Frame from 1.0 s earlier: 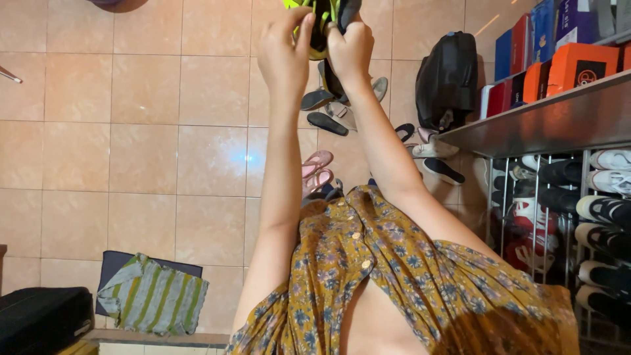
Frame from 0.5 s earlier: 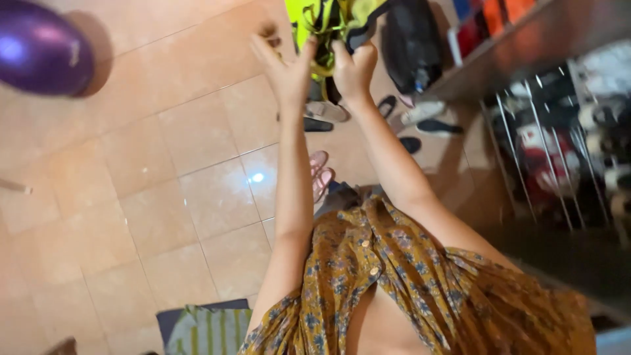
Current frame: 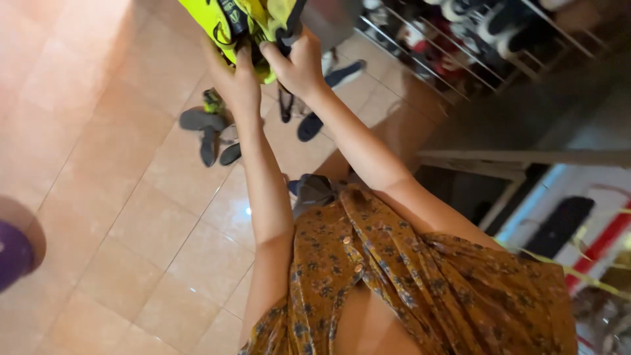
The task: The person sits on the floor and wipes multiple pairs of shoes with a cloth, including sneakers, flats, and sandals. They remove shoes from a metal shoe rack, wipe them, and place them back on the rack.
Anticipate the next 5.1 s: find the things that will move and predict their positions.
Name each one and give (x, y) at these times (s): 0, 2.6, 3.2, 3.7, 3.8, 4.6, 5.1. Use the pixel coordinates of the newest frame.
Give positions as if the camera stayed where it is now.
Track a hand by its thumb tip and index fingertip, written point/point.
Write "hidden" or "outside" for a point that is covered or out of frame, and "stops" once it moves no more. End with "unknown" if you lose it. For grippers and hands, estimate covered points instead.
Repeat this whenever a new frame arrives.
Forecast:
neon yellow soccer cleat: (227, 30) (523, 182) (526, 189) stops
yellow and grey cloth: (282, 20) hidden (481, 159) (405, 112) (390, 104) (333, 72) (323, 79)
left hand: (249, 45)/(221, 21) (525, 188)/(530, 185) (462, 146)/(465, 137) (384, 117)/(382, 110) (368, 112)/(366, 106) (317, 74)/(315, 68) (314, 79)/(312, 73)
right hand: (272, 42)/(276, 24) (531, 188)/(534, 192) (471, 148)/(471, 147) (389, 113)/(390, 110) (375, 108)/(379, 101) (328, 78)/(333, 73) (320, 89)/(326, 73)

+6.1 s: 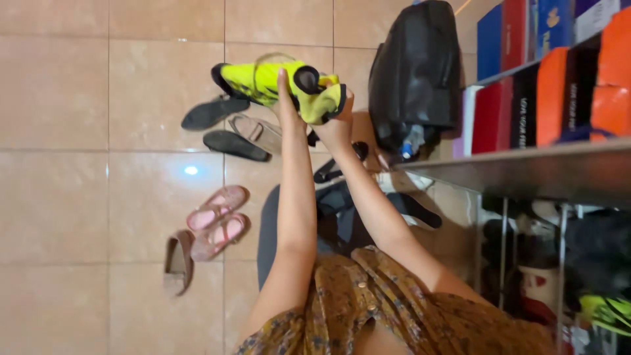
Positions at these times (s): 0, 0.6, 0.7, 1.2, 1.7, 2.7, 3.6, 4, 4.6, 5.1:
neon yellow soccer cleat: (261, 82) (237, 175) (229, 181) (281, 240) (173, 135) hidden hidden hidden hidden hidden
yellow and grey cloth: (321, 99) (337, 145) (293, 210) (286, 206) (203, 195) hidden hidden hidden hidden hidden
left hand: (279, 72)/(284, 70) (273, 184)/(215, 171) (272, 194)/(221, 185) (308, 262)/(248, 227) (225, 178)/(179, 164) unknown
right hand: (303, 111)/(336, 86) (314, 183)/(316, 163) (281, 229)/(291, 206) (305, 219)/(281, 215) (182, 195)/(169, 160) unknown

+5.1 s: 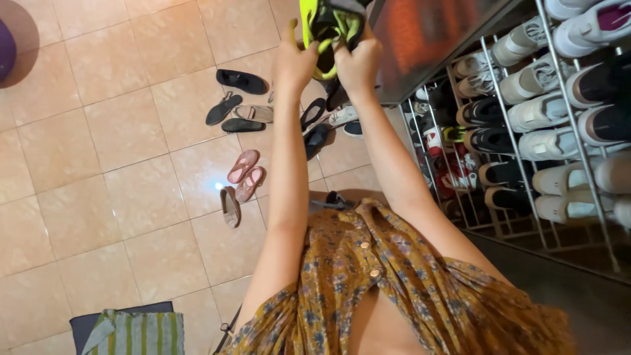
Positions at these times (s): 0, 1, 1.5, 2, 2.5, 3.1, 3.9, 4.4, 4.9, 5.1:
neon yellow soccer cleat: (319, 35) (178, 30) (150, 7) (157, 8) (145, 15) (132, 17) (130, 22) (146, 21) (141, 22) (125, 21)
yellow and grey cloth: (345, 22) (231, 81) (145, 44) (167, 55) (183, 35) (163, 26) (142, 49) (129, 64) (139, 63) (146, 53)
left hand: (318, 44)/(294, 19) (165, 29)/(173, 15) (163, 14)/(148, 4) (162, 25)/(176, 20) (146, 16)/outside (133, 19)/outside (155, 26)/(133, 3) (148, 28)/(158, 19) (141, 25)/(136, 4) (129, 21)/(127, 2)
right hand: (340, 36)/(344, 23) (210, 57)/(202, 31) (147, 15)/outside (155, 34)/(158, 29) (191, 10)/outside (152, 5)/outside unknown

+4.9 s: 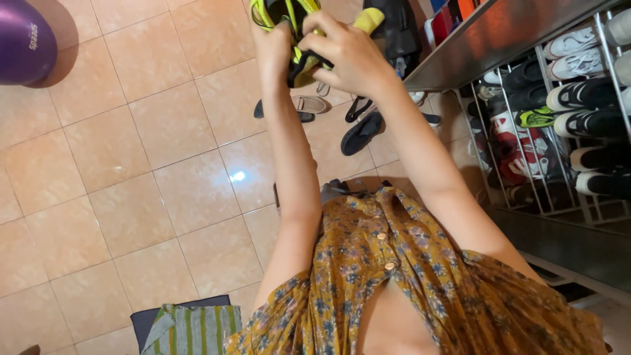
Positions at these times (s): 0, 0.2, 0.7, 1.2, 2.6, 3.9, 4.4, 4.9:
neon yellow soccer cleat: (284, 18) (286, 19) (317, 16) (349, 9) (421, 23) (545, 108) (505, 134) (523, 152)
yellow and grey cloth: (311, 64) (315, 52) (326, 62) (352, 64) (424, 69) (527, 143) (476, 151) (491, 157)
left hand: (286, 21)/outside (279, 18)/outside (308, 58)/outside (334, 44)/(335, 38) (404, 46)/(406, 18) (521, 133)/(525, 117) (493, 144)/(500, 129) (510, 147)/(514, 133)
right hand: (313, 72)/(307, 46) (326, 55)/(309, 34) (335, 55)/(336, 37) (349, 52)/(364, 38) (421, 77)/(431, 45) (526, 145)/(543, 136) (478, 152)/(486, 150) (499, 156)/(507, 156)

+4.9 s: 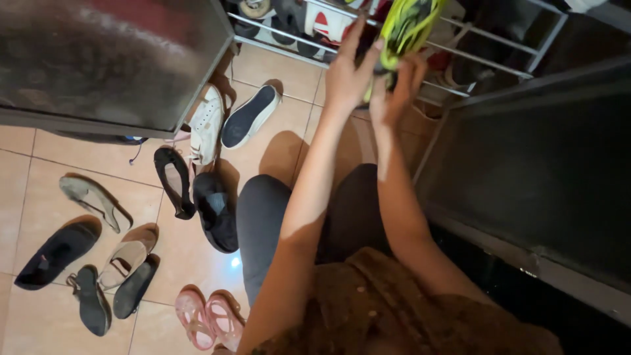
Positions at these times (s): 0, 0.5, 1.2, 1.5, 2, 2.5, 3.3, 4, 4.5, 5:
neon yellow soccer cleat: (409, 25) outside outside stops
yellow and grey cloth: (375, 89) (359, 12) (220, 103) (200, 155) (228, 180) (240, 167) (203, 210) (73, 338) outside hidden
white canvas sneaker: (206, 123) (206, 123) (206, 123) (206, 123) (206, 123) (203, 138) (138, 235) (21, 309) outside hidden
left hand: (381, 44)/(361, 12) (378, 15)/outside (206, 122)/(197, 105) (165, 166)/(158, 153) (190, 185)/(190, 181) (198, 178)/(197, 175) (160, 234)/(162, 218) (88, 288)/(78, 274) outside unknown
right hand: (384, 73)/(394, 59) outside (228, 95)/(228, 72) (199, 130)/(194, 119) (215, 175)/(208, 148) (215, 172)/(206, 160) (183, 195)/(169, 191) (97, 315)/(84, 332) outside unknown

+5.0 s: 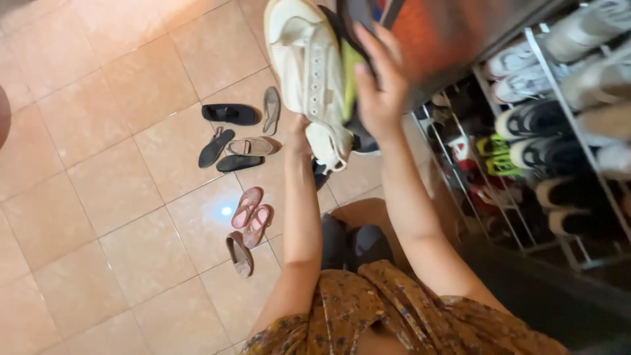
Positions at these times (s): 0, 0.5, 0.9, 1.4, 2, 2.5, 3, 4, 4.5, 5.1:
yellow and grey cloth: (353, 69) (389, 35) (358, 55) outside (441, 192) (498, 210) (442, 212) (456, 207) (483, 219) (487, 208)
white canvas sneaker: (311, 79) (317, 44) (285, 4) (300, 1) (411, 74) (559, 130) (501, 158) (483, 176) (515, 196) (521, 195)
left hand: (309, 107)/(312, 84) (317, 90)/(325, 69) (318, 37)/(300, 6) (321, 49)/(315, 0) (395, 64)/(427, 47) (534, 134)/(524, 129) (479, 172)/(471, 174) (454, 192)/(466, 183) (491, 196)/(498, 196) (510, 194)/(513, 187)
right hand: (354, 74)/(346, 46) (401, 32)/outside (363, 59)/(352, 20) (350, 56)/(333, 7) (454, 105)/(457, 86) (552, 153)/(544, 137) (484, 176)/(473, 173) (462, 197)/(468, 194) (504, 210)/(502, 211) (492, 201)/(513, 205)

